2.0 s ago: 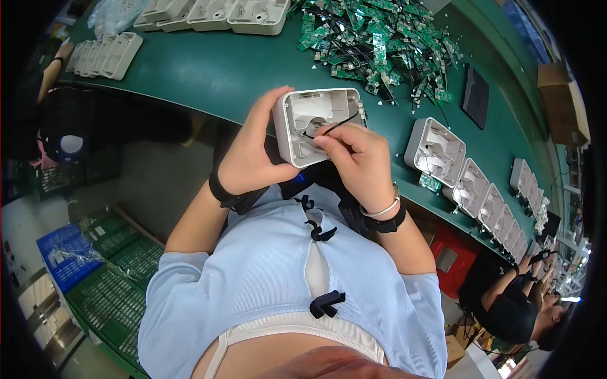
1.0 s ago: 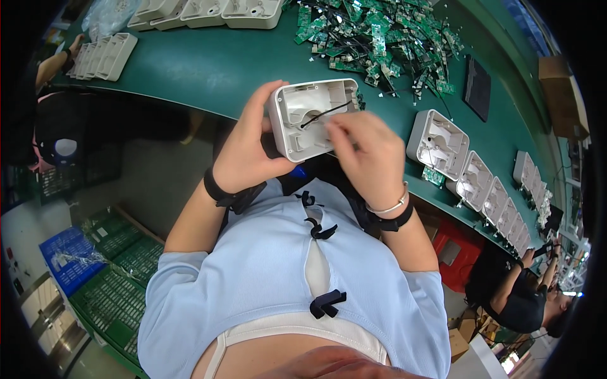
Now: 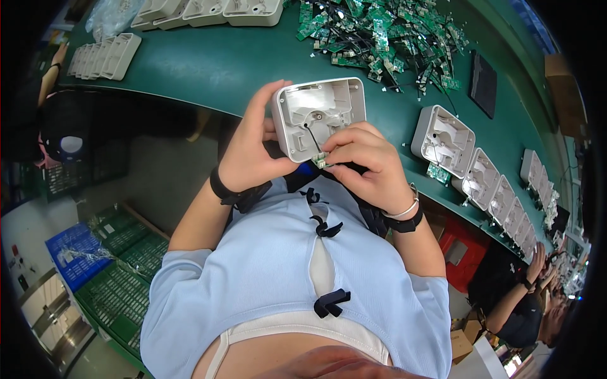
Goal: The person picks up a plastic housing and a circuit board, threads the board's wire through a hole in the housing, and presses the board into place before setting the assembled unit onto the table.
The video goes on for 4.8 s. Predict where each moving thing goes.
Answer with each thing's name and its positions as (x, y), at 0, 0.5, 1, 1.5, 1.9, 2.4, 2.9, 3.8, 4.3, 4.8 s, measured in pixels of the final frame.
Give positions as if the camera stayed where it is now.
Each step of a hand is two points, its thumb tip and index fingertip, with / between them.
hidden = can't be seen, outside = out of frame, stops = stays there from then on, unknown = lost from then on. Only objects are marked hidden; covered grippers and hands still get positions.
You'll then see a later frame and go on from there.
white plastic housing: (319, 117) (318, 115) (366, 131) (415, 135) (464, 161) (492, 179) (492, 173) (497, 181) stops
green circuit board with wire: (324, 161) (316, 162) (345, 171) (393, 166) (452, 187) (483, 203) hidden hidden hidden hidden
white plastic housing: (253, 9) (253, 9) (253, 9) (253, 9) (253, 9) (253, 9) (257, 1) (301, 103) (306, 99) (370, 127)
green circuit board with wire: hidden hidden hidden hidden hidden hidden hidden (445, 82) (476, 135) (497, 196)
white plastic housing: (206, 9) (206, 9) (206, 9) (206, 9) (206, 9) (206, 9) outside (253, 61) (259, 64) (259, 64)
white housing with circuit board: (444, 141) (444, 141) (444, 141) (444, 141) (496, 178) (514, 197) stops
left hand: (303, 161)/(283, 83) (301, 160)/(281, 82) (302, 157)/(315, 87) (301, 126)/(315, 81) (259, 91)/(269, 50) (254, 55)/(245, 21) outside/(221, 0) (265, 97)/(259, 95) (304, 147)/(300, 132) (339, 163)/(345, 156)
right hand: (329, 171)/(330, 161) (321, 156)/(320, 144) (353, 172)/(347, 162) (396, 167)/(394, 159) (452, 188)/(453, 181) (486, 204)/(487, 197) (475, 187)/(478, 177) (461, 86)/(453, 85) (501, 110)/(496, 107) (507, 163)/(507, 157)

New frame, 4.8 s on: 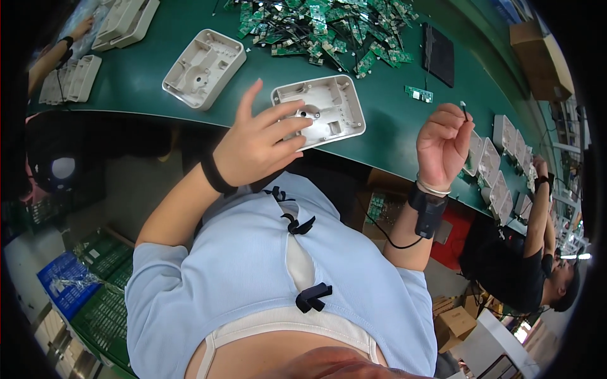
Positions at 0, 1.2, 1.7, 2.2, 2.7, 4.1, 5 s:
white plastic housing: (319, 112) (337, 118) (340, 113) (340, 110) (335, 107) (338, 112) (432, 126)
green circuit board with wire: (467, 161) (388, 154) (398, 127) (393, 143) (349, 149) (332, 159) (430, 158)
left hand: (292, 153)/(295, 144) (313, 159)/(319, 83) (309, 150)/(316, 78) (296, 148)/(304, 74) (289, 146)/(293, 67) (304, 151)/(296, 68) (390, 141)/(400, 86)
right hand: (472, 125)/(470, 119) (325, 139)/(327, 130) (347, 155)/(362, 116) (355, 142)/(359, 126) (329, 150)/(322, 134) (321, 153)/(326, 140) (430, 156)/(437, 147)

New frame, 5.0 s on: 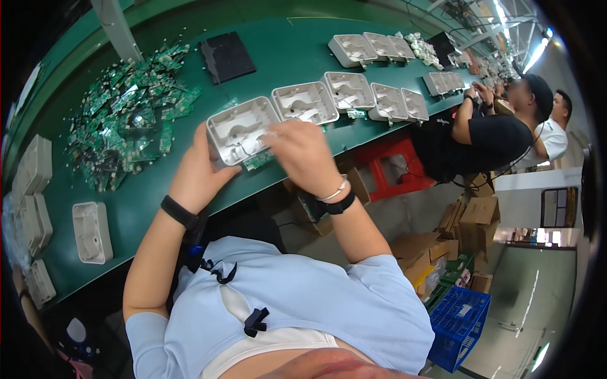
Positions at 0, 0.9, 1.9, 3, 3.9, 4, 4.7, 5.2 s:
white plastic housing: (304, 104) (304, 104) (303, 110) (359, 105) stops
green circuit board with wire: (314, 133) (314, 133) (315, 136) hidden hidden hidden (366, 129) (366, 129)
white plastic housing: (244, 130) (245, 133) (249, 131) (314, 122) stops
green circuit board with wire: (258, 160) (258, 162) (260, 161) (326, 150) stops
white plastic housing: (92, 232) (92, 232) (92, 232) (92, 232) (92, 232) (92, 232) (141, 230) (197, 179)
green circuit board with wire: (228, 105) (228, 105) (228, 105) (233, 104) (173, 265) (151, 238) (274, 132) (242, 151)
white housing with circuit board: (349, 91) (349, 91) (351, 90) (389, 96) stops
white housing with circuit board: (388, 101) (398, 91) (411, 89) stops
white housing with circuit board: (414, 105) (421, 84) (426, 84) stops
left hand: (236, 168)/(208, 119) (225, 180)/(201, 127) (233, 176)/(207, 120) (229, 119)/(227, 103) (184, 277)/(187, 259) (159, 264)/(148, 236) (153, 267)/(109, 228) (196, 217)/(163, 163)
right hand: (275, 148)/(270, 137) (416, 93)/(416, 92) (328, 108)/(336, 103) (359, 125)/(359, 118) (184, 220)/(177, 219) (189, 209)/(184, 207) (266, 142)/(262, 135) (219, 183)/(214, 177)

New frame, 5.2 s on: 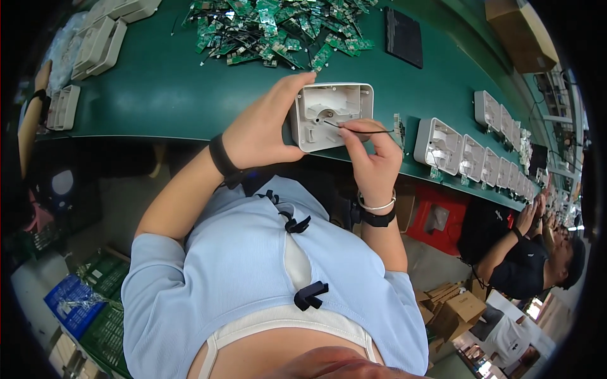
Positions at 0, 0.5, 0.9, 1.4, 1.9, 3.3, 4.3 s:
white plastic housing: (332, 116) (333, 114) (325, 111) (321, 107) (318, 104) (329, 117) (382, 119)
green circuit board with wire: (398, 128) (386, 127) (364, 117) (340, 107) (353, 97) (322, 160) (366, 156)
left hand: (302, 148)/(313, 78) (302, 151)/(312, 81) (298, 151)/(301, 81) (287, 141)/(299, 71) (286, 140)/(301, 71) (304, 155)/(305, 83) (261, 133)/(236, 67)
right hand: (345, 134)/(346, 127) (331, 131)/(335, 123) (311, 129)/(314, 126) (307, 127)/(312, 120) (339, 119)/(350, 105) (322, 171)/(329, 163) (378, 155)/(375, 148)

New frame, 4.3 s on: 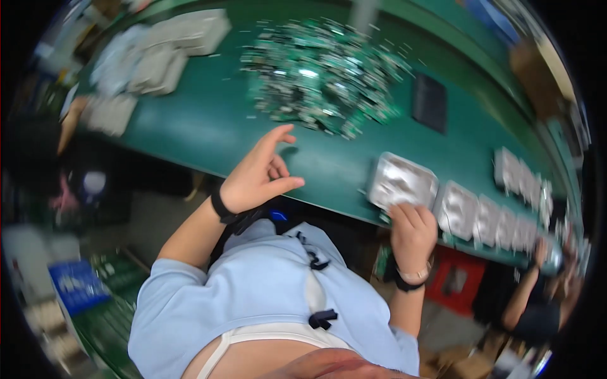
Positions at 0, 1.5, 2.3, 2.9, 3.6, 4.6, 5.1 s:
white plastic housing: (404, 184) (419, 187) (419, 184) (409, 190) stops
green circuit board with wire: (387, 217) hidden hidden (407, 218) stops
white plastic housing: hidden (194, 71) (203, 84) (245, 132) (240, 142) (273, 176) (283, 167)
white plastic housing: hidden (159, 71) (175, 77) (214, 110) (210, 122) (208, 129) (208, 129)
white plastic housing: hidden (139, 74) (152, 77) (187, 94) (187, 102) stops
left hand: (296, 186)/(282, 123) (205, 94)/(191, 81) (189, 91)/(171, 75) (210, 131)/(197, 108) (222, 155)/(215, 128) (262, 210)/(262, 198) (270, 198)/(267, 152)
right hand: (397, 217)/(394, 211) (418, 213)/(422, 202) (410, 209)/(412, 201) (384, 100)/(387, 101) (378, 64)/(380, 62) (359, 181)/(361, 178) (366, 186)/(355, 186)

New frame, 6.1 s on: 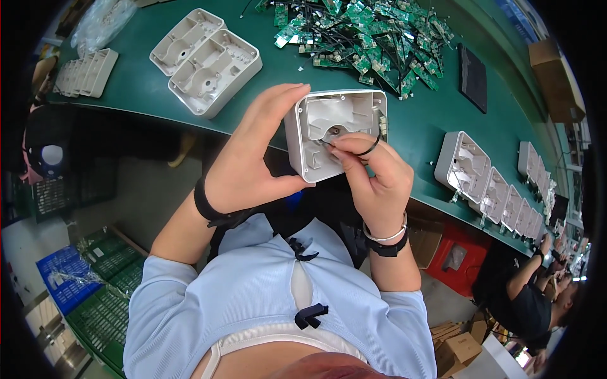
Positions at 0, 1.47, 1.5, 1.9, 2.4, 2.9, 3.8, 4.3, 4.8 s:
white plastic housing: (337, 133) (335, 139) (335, 140) (343, 141) (335, 137) (353, 141) (418, 137) (410, 138) (410, 138)
green circuit board with wire: (383, 126) (351, 168) (350, 171) (341, 190) (321, 187) (341, 190) (406, 178) (415, 181) (415, 181)
white plastic housing: (215, 73) (215, 73) (215, 73) (215, 73) (215, 73) (215, 73) (225, 85) (267, 106) (268, 107)
green circuit board with wire: hidden hidden hidden hidden hidden hidden hidden (402, 78) (420, 46)
left hand: (307, 179)/(310, 88) (303, 181)/(303, 95) (304, 182)/(305, 96) (302, 185)/(311, 92) (302, 180)/(297, 87) (318, 186)/(311, 94) (217, 130)/(210, 123) (252, 154)/(250, 146) (253, 158)/(219, 88)
right hand: (340, 152)/(339, 143) (353, 172)/(359, 154) (349, 177)/(354, 159) (346, 196)/(343, 185) (323, 193)/(331, 173) (346, 187)/(344, 174) (410, 171)/(413, 161) (394, 54)/(404, 46) outside

